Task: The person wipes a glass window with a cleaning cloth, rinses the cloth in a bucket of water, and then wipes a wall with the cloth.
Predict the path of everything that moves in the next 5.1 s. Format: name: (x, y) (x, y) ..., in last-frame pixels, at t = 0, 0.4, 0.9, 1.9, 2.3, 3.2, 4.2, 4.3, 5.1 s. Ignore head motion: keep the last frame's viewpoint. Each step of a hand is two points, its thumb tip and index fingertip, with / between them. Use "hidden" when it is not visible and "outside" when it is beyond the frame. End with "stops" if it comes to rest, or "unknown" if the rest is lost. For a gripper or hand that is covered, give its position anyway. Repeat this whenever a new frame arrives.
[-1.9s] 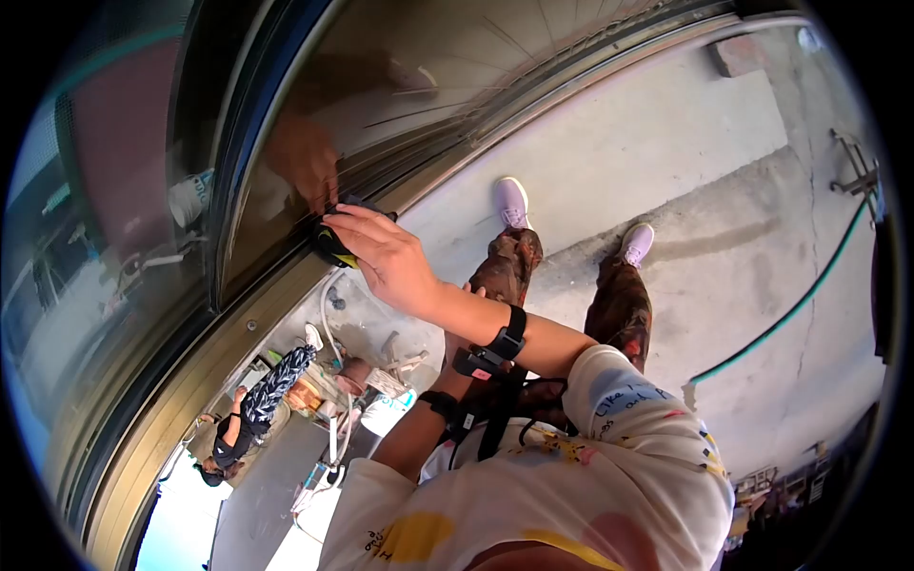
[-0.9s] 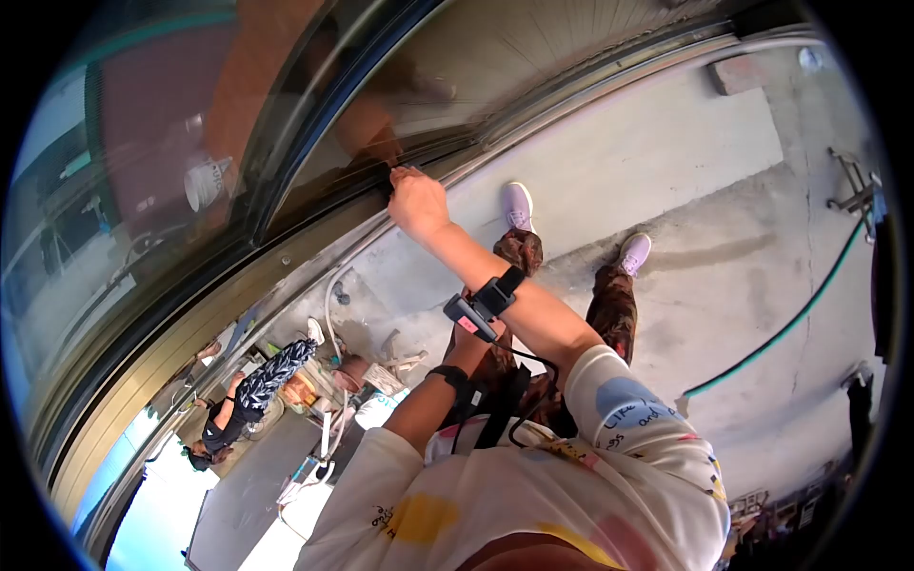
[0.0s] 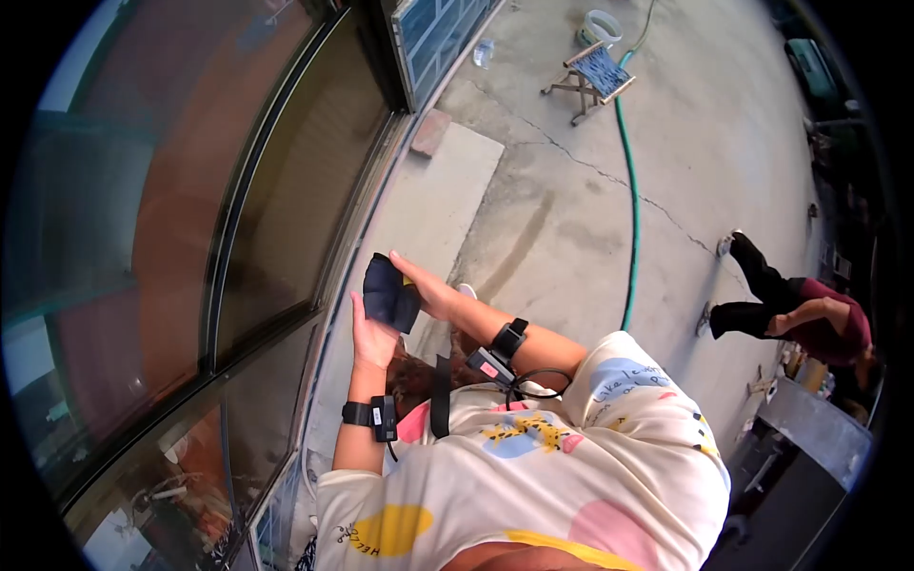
dark grey and yellow cleaning cloth: (388, 294) (402, 232) (418, 129) (592, 31) outside outside (531, 6) (536, 11) outside
left hand: (351, 293)/(383, 271) (386, 224)/(395, 223) (411, 131)/(408, 123) (569, 7)/(563, 9) outside (560, 12)/(544, 19) (543, 36)/(534, 37) (546, 40)/(537, 41) (533, 40)/(523, 39)
right hand: (393, 258)/(377, 274) (421, 219)/(413, 216) (444, 118)/(437, 110) (605, 24)/(587, 23) outside outside (528, 2)/(530, 10) (531, 7)/(534, 14) outside

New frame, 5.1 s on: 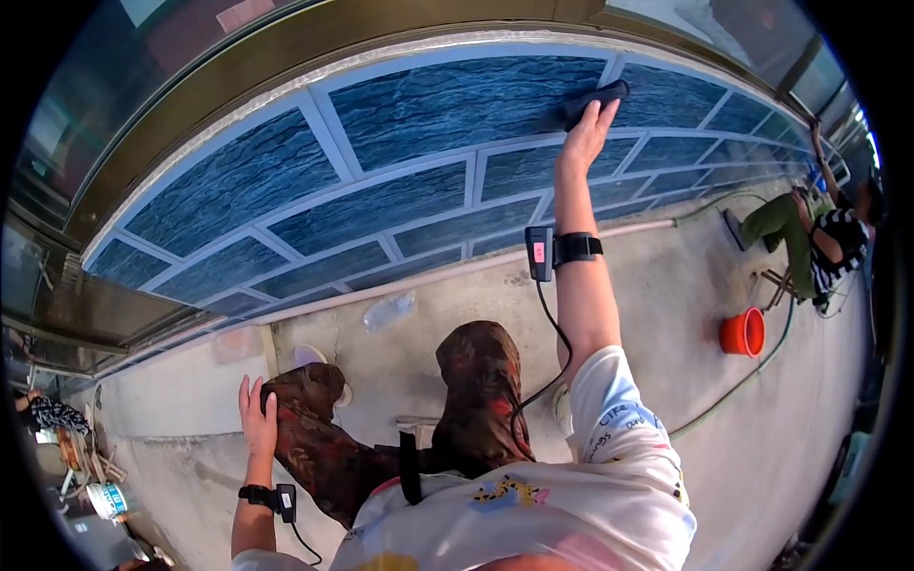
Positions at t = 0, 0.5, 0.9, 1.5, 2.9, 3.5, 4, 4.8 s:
dark grey and yellow cleaning cloth: (591, 103) (338, 151) (564, 83) (221, 188) (117, 257) (240, 266) (312, 211) (234, 296)
left hand: (270, 400)/(259, 384) (254, 408)/(250, 398) (259, 405)/(254, 394) (249, 413)/(241, 403) (293, 359)/(289, 343) (291, 357)/(286, 343) (295, 367)/(291, 351) (286, 349)/(280, 337)
right hand: (596, 106)/(613, 102) (329, 177)/(313, 155) (545, 87)/(574, 74) (230, 209)/(200, 198) (134, 265)/(116, 267) (261, 264)/(240, 272) (335, 219)/(303, 222) (253, 292)/(237, 299)

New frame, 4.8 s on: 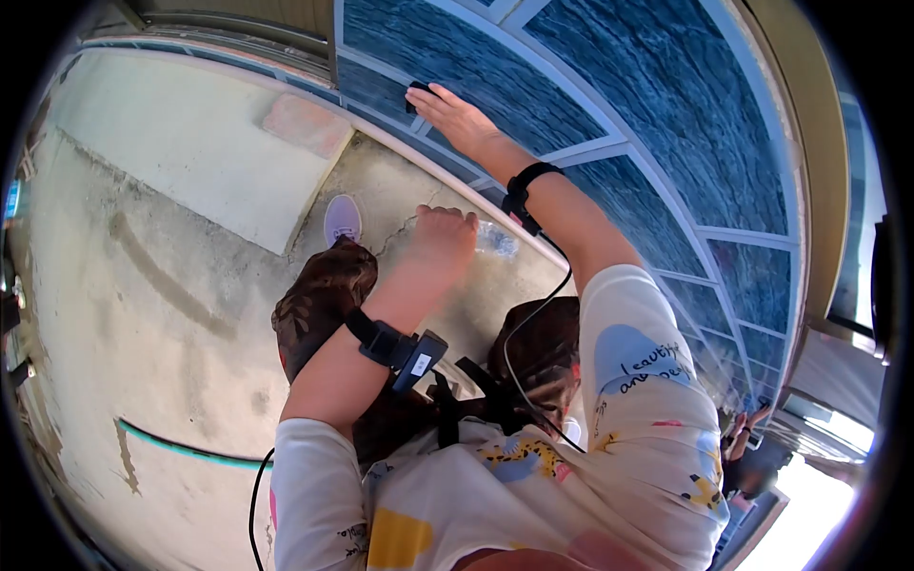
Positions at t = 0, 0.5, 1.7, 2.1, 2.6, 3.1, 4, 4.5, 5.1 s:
dark grey and yellow cleaning cloth: (420, 97) (673, 246) (626, 255) (680, 304) (575, 248) (595, 233) (630, 268) stops
left hand: (465, 245)/(464, 221) (480, 251)/(486, 220) (497, 255)/(503, 227) (494, 253)/(501, 224) (490, 251)/(496, 223) (495, 252)/(501, 224) (489, 255)/(496, 228) (490, 255)/(495, 228) (498, 259)/(501, 232)
right hand: (451, 121)/(419, 103) (665, 270)/(664, 243) (639, 257)/(639, 256) (688, 310)/(693, 306) (594, 255)/(591, 251) (610, 232)/(613, 229) (639, 271)/(647, 264) (647, 275)/(654, 270) (658, 273)/(653, 271)

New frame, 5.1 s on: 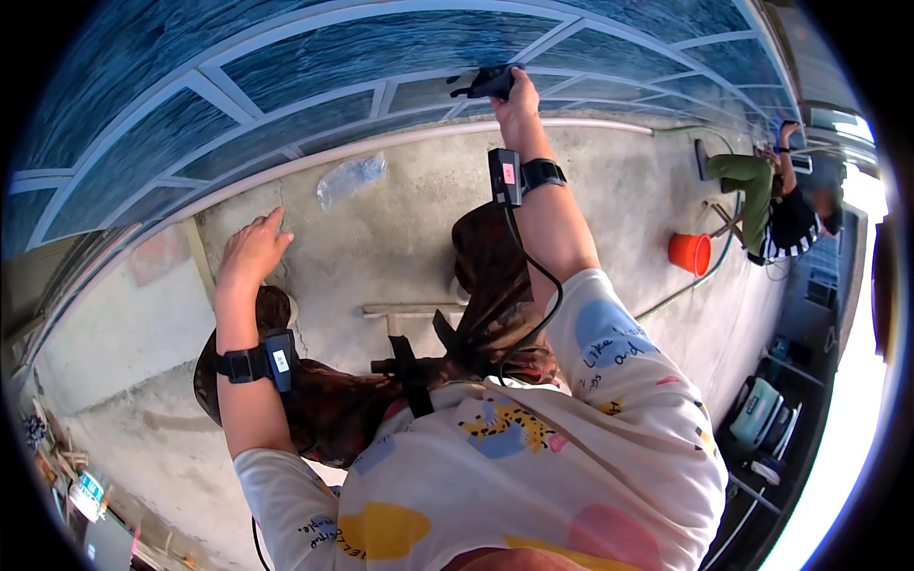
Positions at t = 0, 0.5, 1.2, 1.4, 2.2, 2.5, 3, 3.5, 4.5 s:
dark grey and yellow cleaning cloth: (490, 83) (489, 82) (488, 84) (490, 84) (479, 77) (460, 84) (427, 93) (313, 126) (171, 212)
left hand: (287, 237)/(278, 208) (297, 231)/(289, 203) (299, 230)/(292, 203) (299, 231)/(292, 204) (288, 240)/(281, 212) (285, 238)/(277, 212) (272, 247)/(263, 221) (251, 256)/(241, 236) (288, 273)/(286, 264)
right hand: (516, 65)/(513, 67) (510, 67)/(508, 69) (510, 65)/(510, 71) (508, 66)/(509, 70) (478, 76)/(492, 62) (469, 80)/(482, 67) (444, 73)/(446, 68) (320, 105)/(325, 94) (190, 207)/(184, 203)

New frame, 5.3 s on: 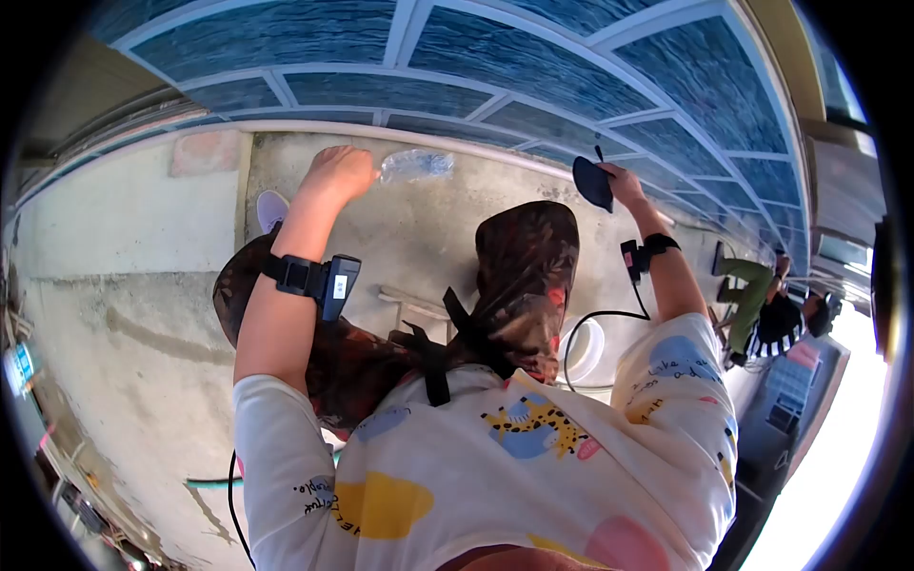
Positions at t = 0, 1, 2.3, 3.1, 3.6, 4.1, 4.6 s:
dark grey and yellow cleaning cloth: (593, 183) (578, 352) (587, 342) (595, 363) (592, 364) (586, 357) (615, 363)
left hand: (376, 173)/(362, 169) (675, 360)/(669, 356) (620, 308)/(617, 305) (602, 353)/(582, 334) (596, 367)/(599, 362) (582, 361)/(584, 352) (618, 369)/(611, 371)
right hand: (608, 180)/(597, 171) (592, 357)/(591, 354) (587, 353)/(591, 353) (607, 374)/(604, 366) (604, 366)/(596, 350) (594, 351)/(593, 351) (628, 365)/(625, 352)

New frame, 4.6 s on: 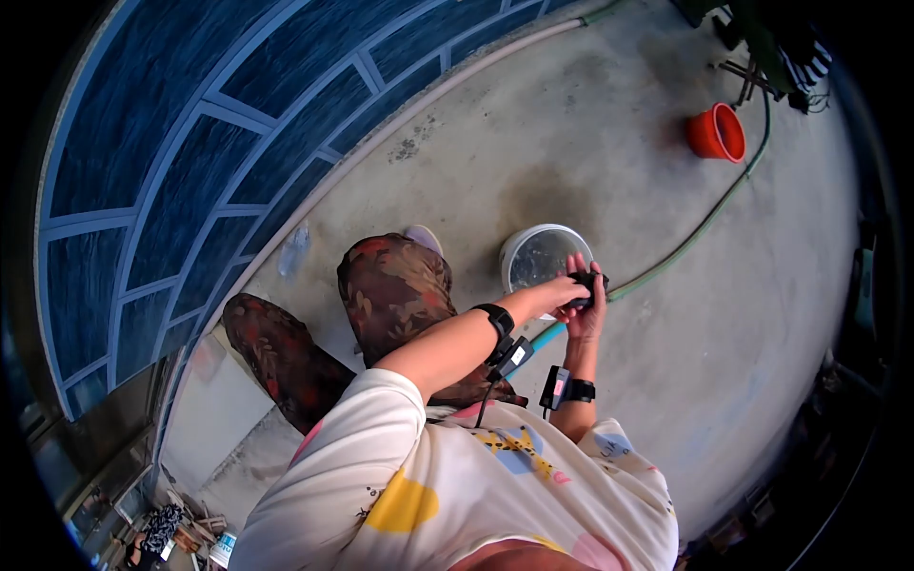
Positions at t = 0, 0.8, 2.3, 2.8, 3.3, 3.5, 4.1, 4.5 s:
dark grey and yellow cleaning cloth: (583, 288) (572, 274) (190, 347) (205, 371) (234, 331) (224, 342) (218, 348) (233, 336)
left hand: (589, 297)/(586, 303) (552, 297)/(550, 299) (174, 350)/(162, 325) (181, 385)/(175, 361) (219, 358)/(208, 333) (187, 381)/(175, 358) (182, 374)/(204, 359) (233, 358)/(242, 351)
right hand: (606, 278)/(594, 261) (578, 252)/(569, 265) (181, 343)/(189, 316) (208, 350)/(205, 331) (244, 301)/(247, 298) (258, 262)/(254, 266) (215, 315)/(204, 258) (205, 299)/(187, 268)

